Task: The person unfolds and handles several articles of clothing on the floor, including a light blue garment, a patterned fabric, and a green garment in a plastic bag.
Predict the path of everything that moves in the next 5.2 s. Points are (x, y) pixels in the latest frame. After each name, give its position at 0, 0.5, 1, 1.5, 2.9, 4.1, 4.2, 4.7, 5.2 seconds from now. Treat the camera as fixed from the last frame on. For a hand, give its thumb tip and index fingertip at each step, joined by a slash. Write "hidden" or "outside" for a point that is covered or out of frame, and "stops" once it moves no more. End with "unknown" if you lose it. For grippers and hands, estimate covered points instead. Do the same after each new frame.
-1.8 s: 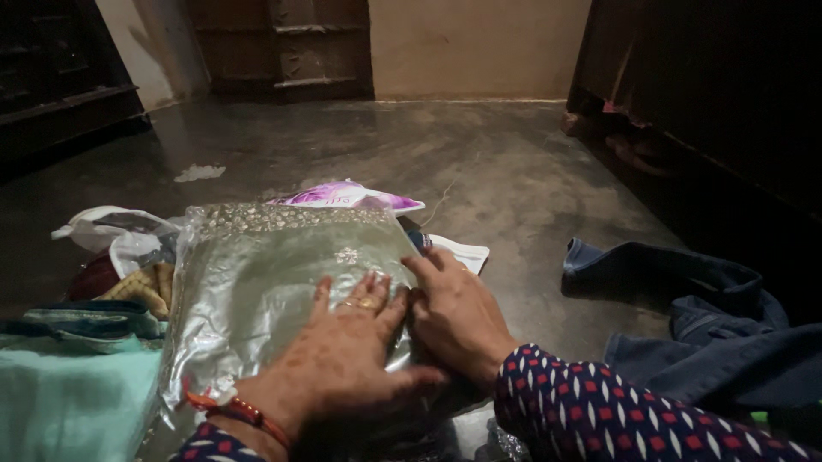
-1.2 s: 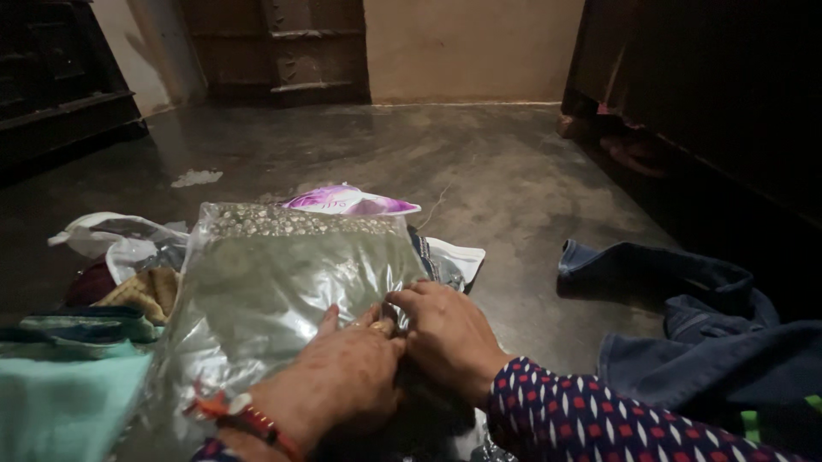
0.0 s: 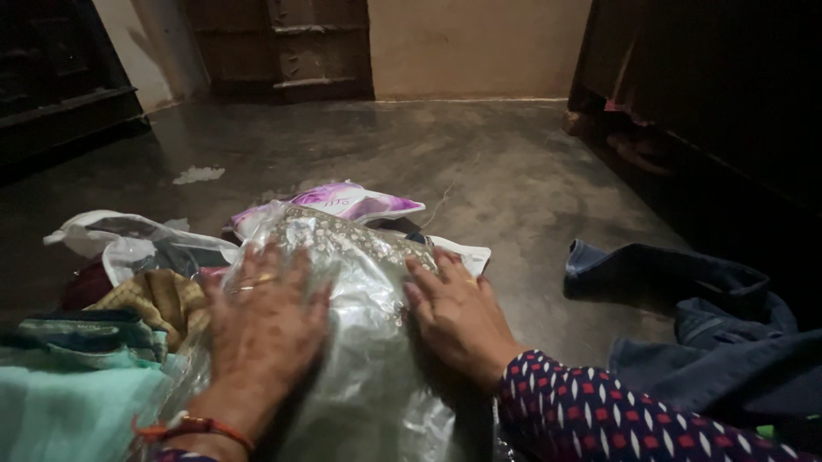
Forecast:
green embroidered garment in clear plastic bag: (340, 346) (343, 348) (343, 349) (343, 353) (339, 356) (335, 352) (334, 357) (333, 359) (330, 372)
left hand: (327, 285)/(303, 242) (364, 313)/(353, 271) (363, 313)/(350, 270) (358, 326)/(349, 261) (353, 314)/(340, 273) (359, 323)/(351, 278) (357, 326)/(351, 280) (355, 336)/(350, 290) (347, 309)/(339, 316)
right hand: (413, 295)/(409, 258) (379, 329)/(368, 287) (413, 310)/(411, 283) (367, 313)/(368, 266) (382, 324)/(373, 286) (395, 332)/(393, 287) (394, 334)/(393, 285) (395, 346)/(393, 295) (400, 309)/(407, 310)

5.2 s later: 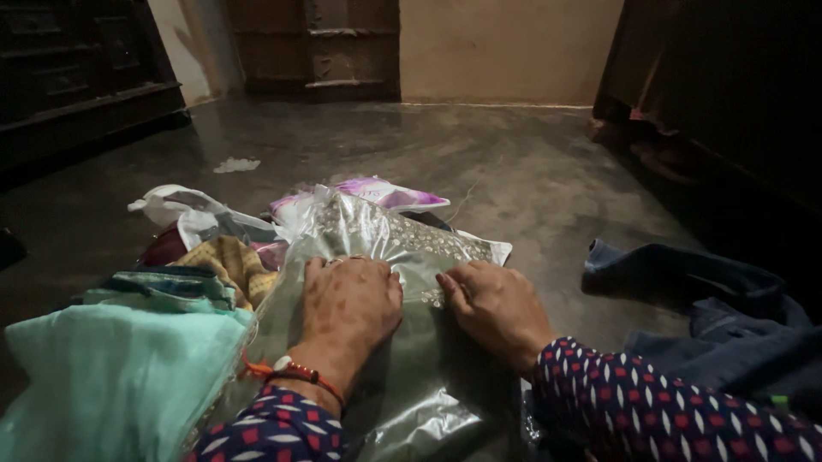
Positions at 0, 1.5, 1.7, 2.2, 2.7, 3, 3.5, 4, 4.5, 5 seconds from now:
green embroidered garment in clear plastic bag: (380, 334) (393, 315) (402, 317) (407, 296) (413, 136) (346, 56) (289, 253) (323, 274) (343, 296) (348, 295)
left hand: (397, 278)/(386, 286) (368, 234)/(315, 216) (381, 237)/(325, 230) (362, 213)/(345, 207) (376, 38)/(360, 13) (410, 12)/outside (406, 243)/(420, 211) (431, 348)/(457, 328) (451, 310)/(426, 326) (399, 282)/(384, 249)
right hand: (445, 280)/(448, 283) (428, 275)/(434, 255) (427, 277)/(437, 242) (409, 304)/(417, 239) (408, 219)/(415, 102) (423, 184)/(406, 99) (426, 292)/(421, 273) (479, 235)/(473, 219) (398, 322)/(380, 270) (419, 300)/(412, 266)

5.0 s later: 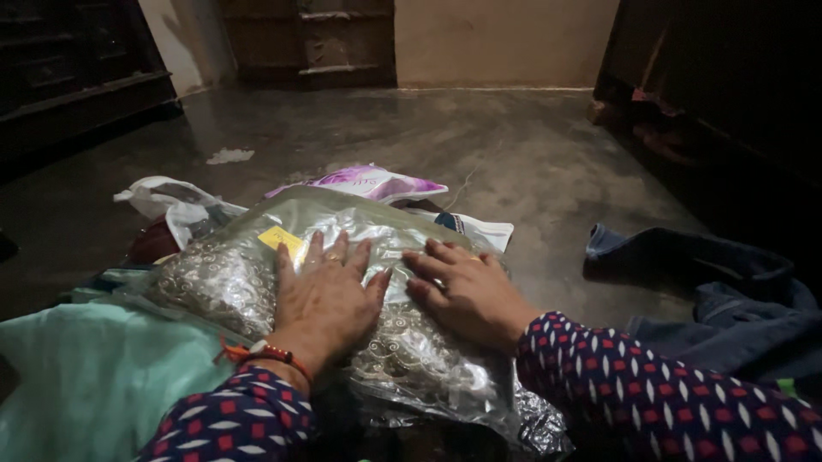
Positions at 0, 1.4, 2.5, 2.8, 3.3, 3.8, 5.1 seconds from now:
green embroidered garment in clear plastic bag: (337, 285) (347, 294) (344, 294) (344, 292) (351, 287) (355, 290) (348, 292)
left hand: (389, 270)/(374, 237) (351, 251)/(325, 215) (316, 279)/(301, 247) (284, 249)/(260, 222) (313, 273)/(304, 243) (320, 275)/(307, 243) (345, 272)/(303, 244)
right hand: (412, 289)/(405, 254) (416, 270)/(430, 237) (418, 293)/(425, 257) (408, 278)/(416, 234) (346, 366)/(332, 300) (394, 311)/(400, 269) (435, 272)/(453, 285)

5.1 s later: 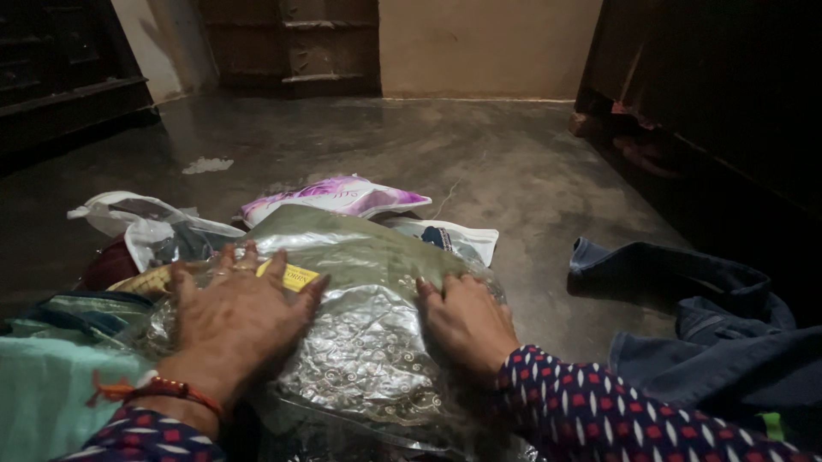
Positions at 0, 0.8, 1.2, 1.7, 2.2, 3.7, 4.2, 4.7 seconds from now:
green embroidered garment in clear plastic bag: (331, 305) (339, 307) (337, 306) (340, 304) (339, 302) (339, 296) (334, 291) (306, 277)
left hand: (328, 285)/(285, 254) (345, 304)/(338, 269) (313, 288)/(278, 261) (361, 308)/(367, 253) (365, 320)/(368, 277) (373, 328)/(355, 270) (364, 294)/(360, 281) (305, 261)/(298, 258)
right hand: (423, 284)/(441, 297) (360, 336)/(364, 285) (395, 303)/(404, 273) (377, 323)/(381, 251) (376, 336)/(380, 282) (391, 311)/(394, 303) (375, 310)/(387, 250) (343, 347)/(360, 255)

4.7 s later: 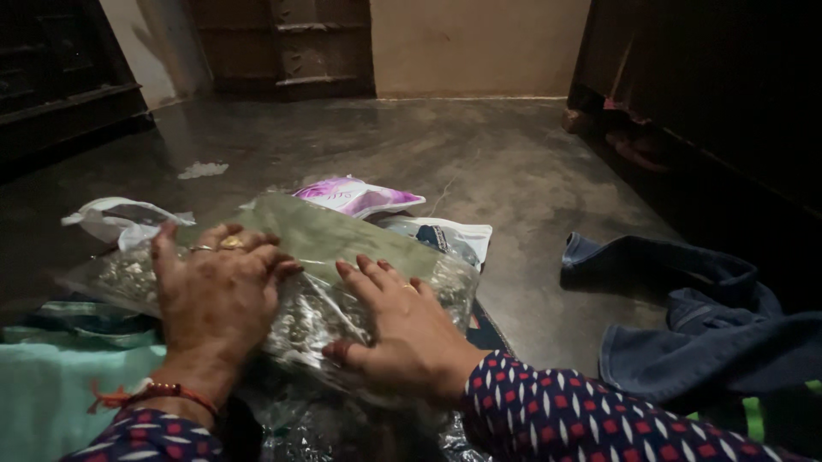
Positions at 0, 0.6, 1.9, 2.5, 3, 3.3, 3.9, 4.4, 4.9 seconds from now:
green embroidered garment in clear plastic bag: (289, 282) (272, 280) (284, 283) (300, 300) (278, 302) (285, 297) (291, 300) (293, 304) (285, 308)
left hand: (289, 266)/(282, 264) (268, 257)/(264, 237) (330, 293)/(331, 277) (353, 318)/(354, 281) (281, 308)/(307, 290) (283, 298)/(295, 277) (348, 298)/(328, 250) (351, 313)/(331, 268) (347, 313)/(335, 275)
right hand: (327, 351)/(343, 259) (316, 376)/(297, 327) (351, 331)/(358, 308) (361, 327)/(361, 272) (336, 345)/(335, 295) (327, 354)/(330, 302) (347, 326)/(354, 261) (356, 343)/(360, 285) (363, 332)/(366, 311)

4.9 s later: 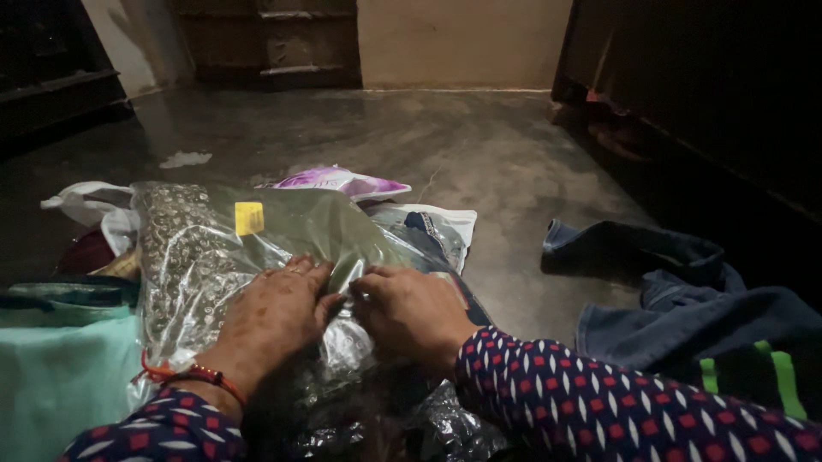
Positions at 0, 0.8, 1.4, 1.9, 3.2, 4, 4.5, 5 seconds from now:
left hand: (341, 295)/(328, 259) (325, 277)/(323, 260) (333, 294)/(326, 250) (334, 332)/(328, 271) (345, 283)/(328, 263) (372, 289)/(367, 258) (327, 284)/(315, 257) (325, 293)/(307, 261)
right hand: (356, 312)/(358, 292) (337, 330)/(344, 269) (359, 293)/(365, 258) (292, 278)/(288, 257) (342, 318)/(338, 279) (333, 362)/(305, 317) (342, 322)/(341, 278) (341, 310)/(343, 281)

